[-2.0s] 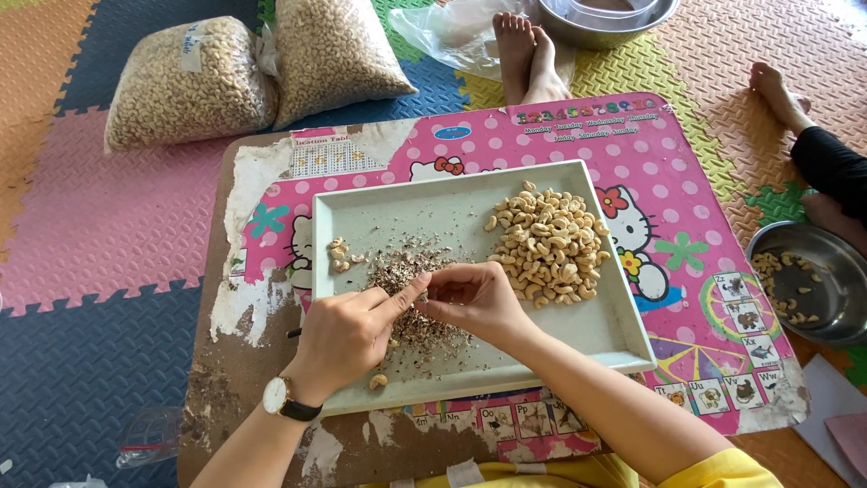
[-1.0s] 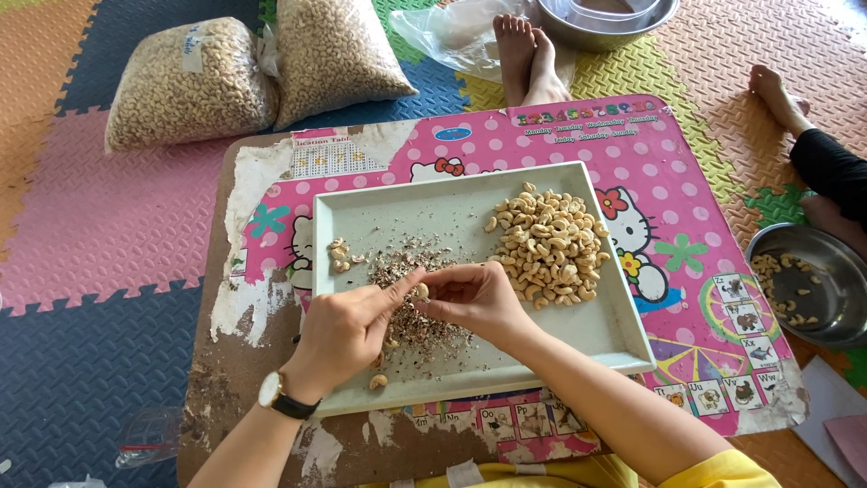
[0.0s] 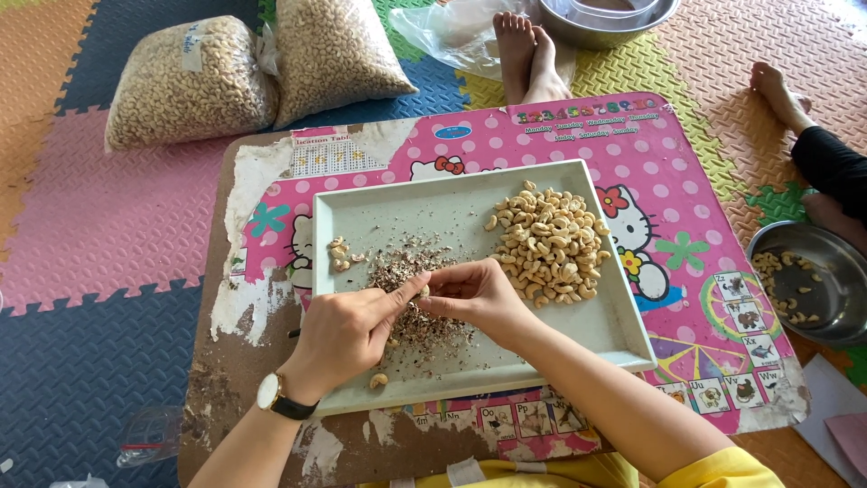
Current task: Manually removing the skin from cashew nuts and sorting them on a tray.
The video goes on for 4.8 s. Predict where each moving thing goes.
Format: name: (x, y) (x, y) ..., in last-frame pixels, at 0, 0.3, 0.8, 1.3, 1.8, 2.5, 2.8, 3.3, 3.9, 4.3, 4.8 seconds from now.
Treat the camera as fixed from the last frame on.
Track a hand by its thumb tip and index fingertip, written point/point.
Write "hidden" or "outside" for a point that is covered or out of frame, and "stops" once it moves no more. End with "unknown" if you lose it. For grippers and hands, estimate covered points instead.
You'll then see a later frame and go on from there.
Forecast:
small black-handled knife: (379, 304) (380, 303) (371, 298) (311, 258) (274, 254) (287, 260) (281, 268) (310, 283) (350, 294) (346, 295) (353, 294)
cashew nut: (424, 290) (422, 291) (420, 299) (537, 230) hidden hidden hidden hidden hidden hidden hidden
cashew nut: hidden hidden hidden hidden hidden hidden hidden (367, 250) (384, 270) stops
left hand: (398, 300)/(425, 276) (390, 294)/(419, 270) (392, 293)/(387, 298) (325, 254)/(327, 242) (284, 234)/(304, 227) (297, 250)/(322, 236) (293, 249)/(316, 234) (328, 266)/(350, 239) (369, 289)/(383, 252) (373, 291)/(388, 254) (377, 287)/(389, 260)
right hand: (424, 309)/(422, 285) (422, 312)/(422, 285) (420, 306)/(417, 293) (562, 239)/(540, 229) (330, 264)/(328, 261) (353, 249)/(340, 237) (339, 255)/(323, 259) (382, 254)/(367, 236) (394, 284)/(390, 263) (396, 285)/(395, 266) (399, 285)/(397, 265)

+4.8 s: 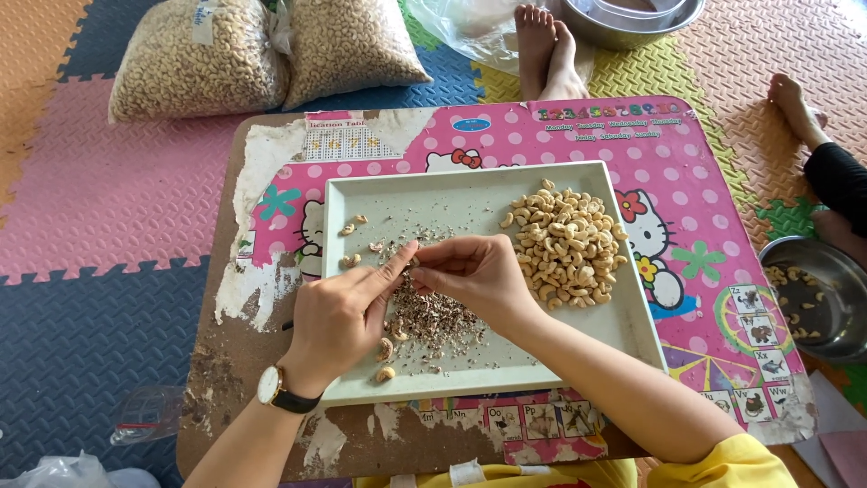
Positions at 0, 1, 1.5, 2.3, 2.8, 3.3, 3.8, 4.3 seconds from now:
right hand: (421, 277)/(419, 257) (419, 275)/(420, 256) (421, 275)/(421, 257) (432, 259)/(424, 255) stops

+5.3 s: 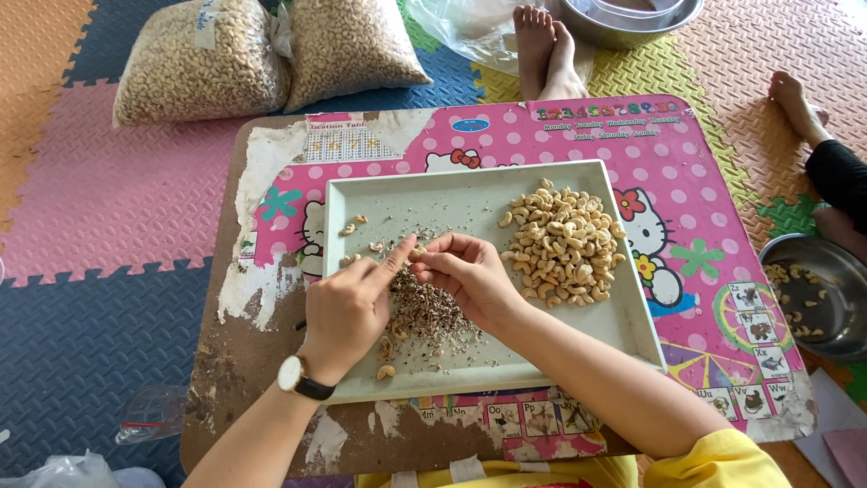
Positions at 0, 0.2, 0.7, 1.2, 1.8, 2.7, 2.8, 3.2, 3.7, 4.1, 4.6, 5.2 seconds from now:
small black-handled knife: (377, 277) (370, 272) (382, 280) (388, 281) (367, 258) (357, 274) (348, 268) (337, 258) (341, 284) (392, 289) stops
cashew nut: hidden hidden hidden hidden hidden hidden hidden hidden (405, 275) (428, 260) stops
left hand: (391, 268)/(413, 238) (390, 260)/(398, 226) (401, 268)/(412, 231) (406, 274)/(419, 234) (370, 258)/(400, 229) (376, 262)/(392, 242) (366, 261)/(380, 246) (352, 253)/(352, 265) (365, 262)/(383, 255) (408, 282)/(429, 242) (408, 283)/(431, 246) (402, 278)/(428, 249)
right hand: (426, 255)/(428, 254) (429, 253)/(431, 251) (430, 260)/(431, 259) (426, 263)/(428, 261) (442, 255)/(447, 251) (446, 305)/(435, 296) (419, 317)/(404, 315) (358, 346)/(354, 343) (413, 282)/(405, 269) (435, 263)/(438, 233) (440, 261)/(448, 242) (436, 266)/(449, 247)

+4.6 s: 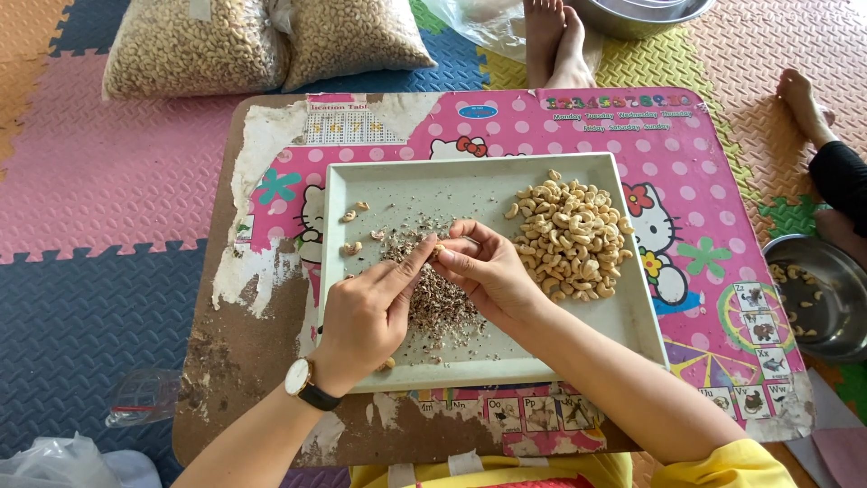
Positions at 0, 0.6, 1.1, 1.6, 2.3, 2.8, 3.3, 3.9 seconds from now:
right hand: (446, 252)/(454, 233) (442, 257)/(455, 238) (433, 262)/(454, 234) (437, 268)/(458, 250) (447, 250)/(442, 230) (444, 257)/(436, 245) (449, 252)/(437, 239) (448, 250)/(438, 237)

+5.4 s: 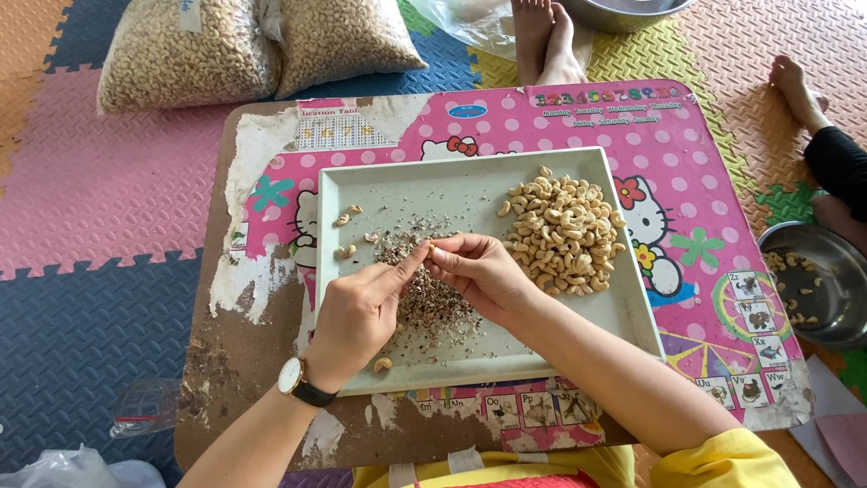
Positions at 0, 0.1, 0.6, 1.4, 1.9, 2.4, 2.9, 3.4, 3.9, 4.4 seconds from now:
right hand: (439, 252)/(435, 244) (440, 253)/(436, 245) (442, 254)/(429, 250) (436, 262)/(426, 247) (431, 263)/(425, 246) (430, 264)/(424, 248) (428, 268)/(427, 250) (433, 258)/(425, 246) (432, 263)/(424, 251) (428, 267)/(424, 253)

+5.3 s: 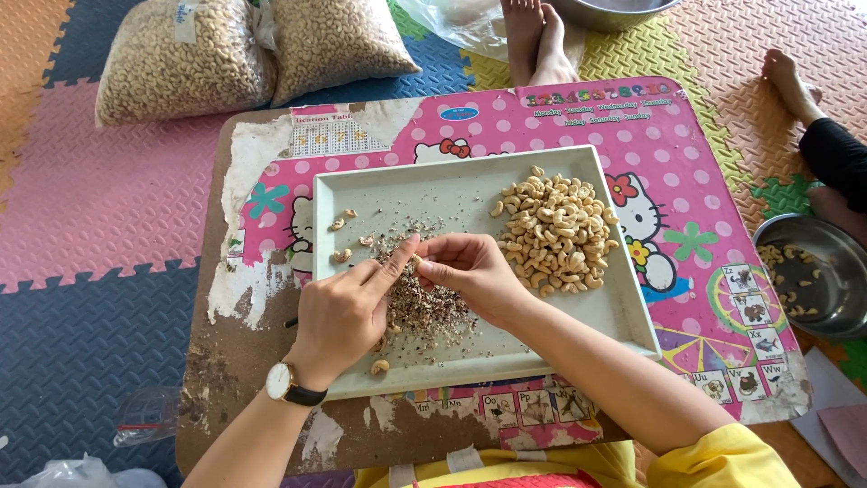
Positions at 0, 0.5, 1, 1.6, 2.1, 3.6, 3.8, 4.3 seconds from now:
small black-handled knife: (373, 281) (385, 282) (382, 283) (370, 279) (368, 279) (377, 283) (351, 271) (324, 253)
left hand: (388, 274)/(419, 239) (400, 276)/(425, 235) (395, 275)/(419, 241) (387, 273)/(414, 243) (385, 273)/(415, 241) (395, 277)/(394, 287) (382, 260)/(377, 267) (349, 241)/(353, 247)
right hand: (420, 265)/(416, 252) (428, 263)/(420, 249) (423, 265)/(418, 252) (423, 266)/(419, 256) (423, 270)/(418, 259) (417, 275)/(416, 260) (469, 243)/(466, 239) (424, 287)/(411, 265)

